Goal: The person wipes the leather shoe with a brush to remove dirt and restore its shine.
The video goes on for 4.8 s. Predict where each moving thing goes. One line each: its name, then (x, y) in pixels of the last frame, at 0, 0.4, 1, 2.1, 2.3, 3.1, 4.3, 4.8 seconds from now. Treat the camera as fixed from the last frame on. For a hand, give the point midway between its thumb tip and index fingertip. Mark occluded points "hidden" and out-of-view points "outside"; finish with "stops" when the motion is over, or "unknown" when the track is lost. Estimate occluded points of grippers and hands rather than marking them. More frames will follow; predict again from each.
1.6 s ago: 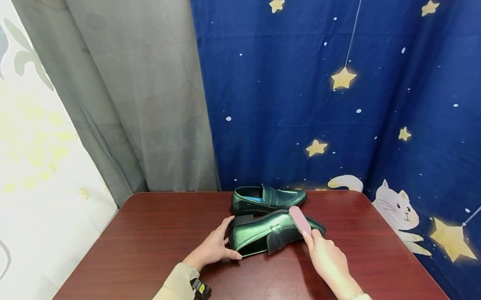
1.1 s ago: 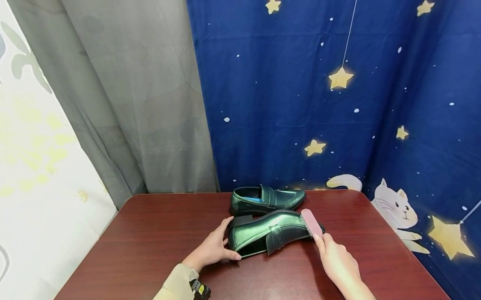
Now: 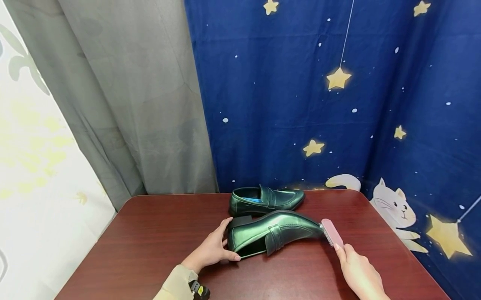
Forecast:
pink shoe brush: (334, 236) (337, 236) (332, 235) (320, 228) (318, 227) (302, 223) (277, 227) (273, 228)
right hand: (335, 251) (340, 252) (333, 251) (321, 244) (319, 244) (303, 238) (281, 241) (277, 243)

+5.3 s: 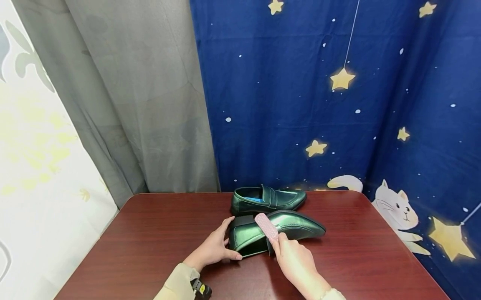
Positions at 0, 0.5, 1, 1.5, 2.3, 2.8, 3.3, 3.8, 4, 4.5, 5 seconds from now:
pink shoe brush: (269, 230) (260, 234) (251, 240) (246, 241) (246, 242) (254, 239) (260, 236) (263, 235) (263, 235) (267, 233) (270, 231)
right hand: (272, 246) (264, 250) (255, 255) (250, 256) (252, 256) (260, 253) (265, 251) (267, 250) (268, 250) (272, 247) (274, 245)

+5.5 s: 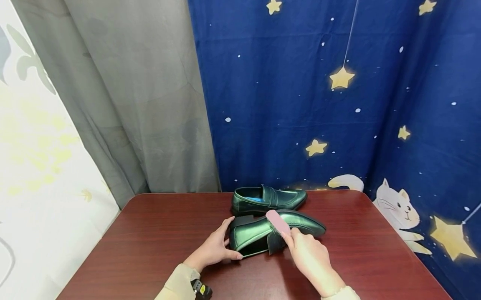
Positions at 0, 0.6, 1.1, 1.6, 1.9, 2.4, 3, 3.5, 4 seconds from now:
pink shoe brush: (280, 226) (289, 224) (298, 225) (308, 227) (315, 229) (326, 232) (342, 242) stops
right hand: (284, 240) (292, 240) (301, 240) (310, 243) (316, 244) (327, 248) (343, 255) stops

